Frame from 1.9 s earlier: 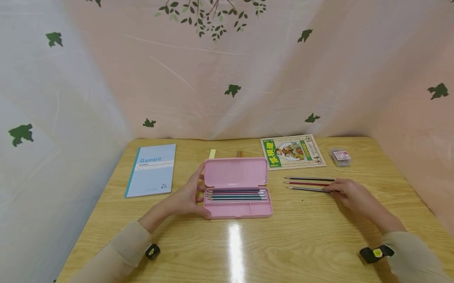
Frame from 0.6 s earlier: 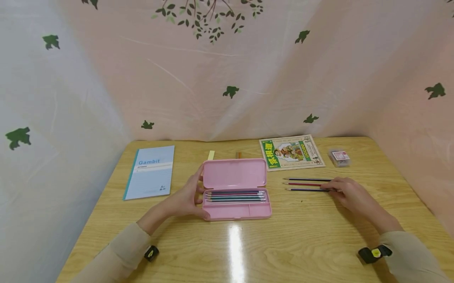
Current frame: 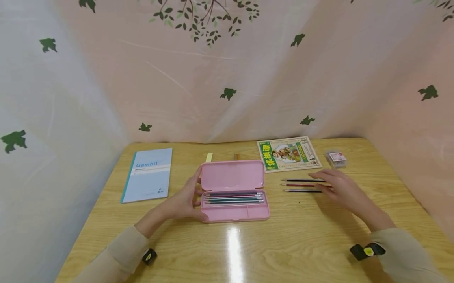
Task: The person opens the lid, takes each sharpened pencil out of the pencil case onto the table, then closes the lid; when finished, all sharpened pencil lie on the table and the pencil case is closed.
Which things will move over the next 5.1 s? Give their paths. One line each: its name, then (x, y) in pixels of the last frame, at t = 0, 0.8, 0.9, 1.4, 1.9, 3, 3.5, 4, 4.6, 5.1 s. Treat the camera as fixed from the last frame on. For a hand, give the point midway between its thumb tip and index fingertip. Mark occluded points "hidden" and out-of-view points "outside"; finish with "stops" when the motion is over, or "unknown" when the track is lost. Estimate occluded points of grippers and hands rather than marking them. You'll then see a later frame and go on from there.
right hand: (313, 182) (266, 186) (260, 189) (247, 198) stops

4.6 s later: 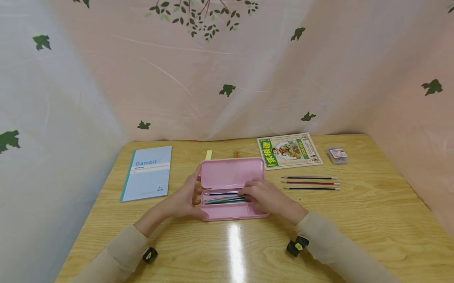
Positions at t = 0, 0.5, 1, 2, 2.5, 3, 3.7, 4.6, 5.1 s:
teal pencil: (231, 199) (232, 199) (241, 196) (294, 192) (307, 193) (309, 193) stops
right hand: (243, 197) (245, 199) (256, 198) (305, 195) (321, 196) (323, 196) stops

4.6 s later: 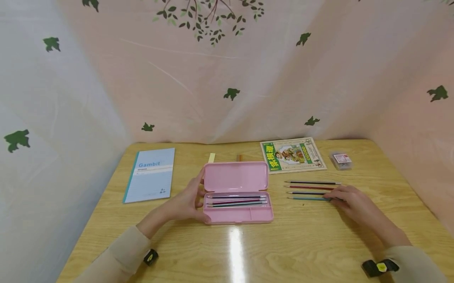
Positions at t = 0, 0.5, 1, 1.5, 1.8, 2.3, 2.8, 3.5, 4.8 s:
right hand: (328, 200) (329, 199) (321, 190) (294, 189) (278, 193) (256, 195) (250, 198) stops

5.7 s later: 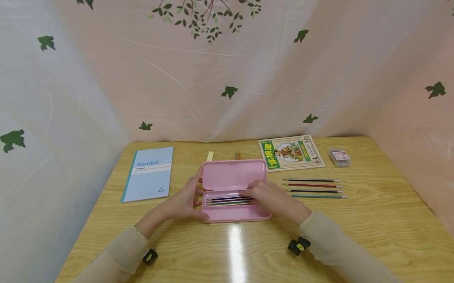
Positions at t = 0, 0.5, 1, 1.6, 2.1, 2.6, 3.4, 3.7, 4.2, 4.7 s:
dark purple pencil: (233, 198) (234, 198) (232, 198) (232, 197) (232, 197) (236, 184) (282, 189) (304, 198) (313, 201) (314, 204)
right hand: (244, 199) (246, 201) (245, 199) (245, 198) (244, 197) (247, 187) (293, 189) (315, 197) (327, 202) (326, 202)

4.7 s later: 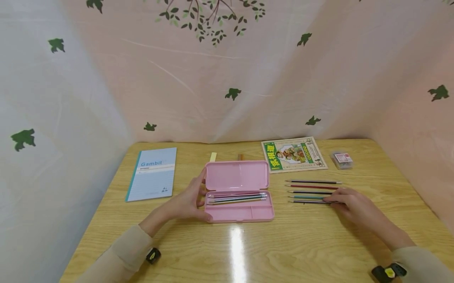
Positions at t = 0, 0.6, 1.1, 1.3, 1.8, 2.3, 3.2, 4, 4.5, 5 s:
right hand: (329, 204) (329, 203) (327, 202) (323, 197) (290, 191) (252, 196) (244, 199) stops

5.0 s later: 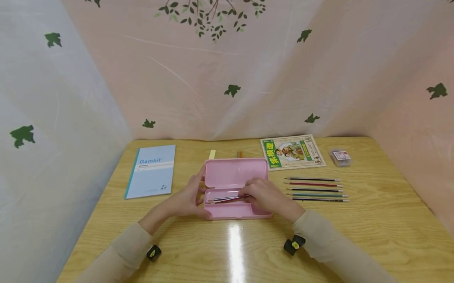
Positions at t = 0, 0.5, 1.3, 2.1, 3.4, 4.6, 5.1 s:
red pencil: (234, 199) (234, 198) (235, 192) (287, 192) (317, 205) (315, 206) (303, 206)
right hand: (242, 198) (242, 197) (244, 193) (291, 195) (325, 206) (320, 206) (299, 200)

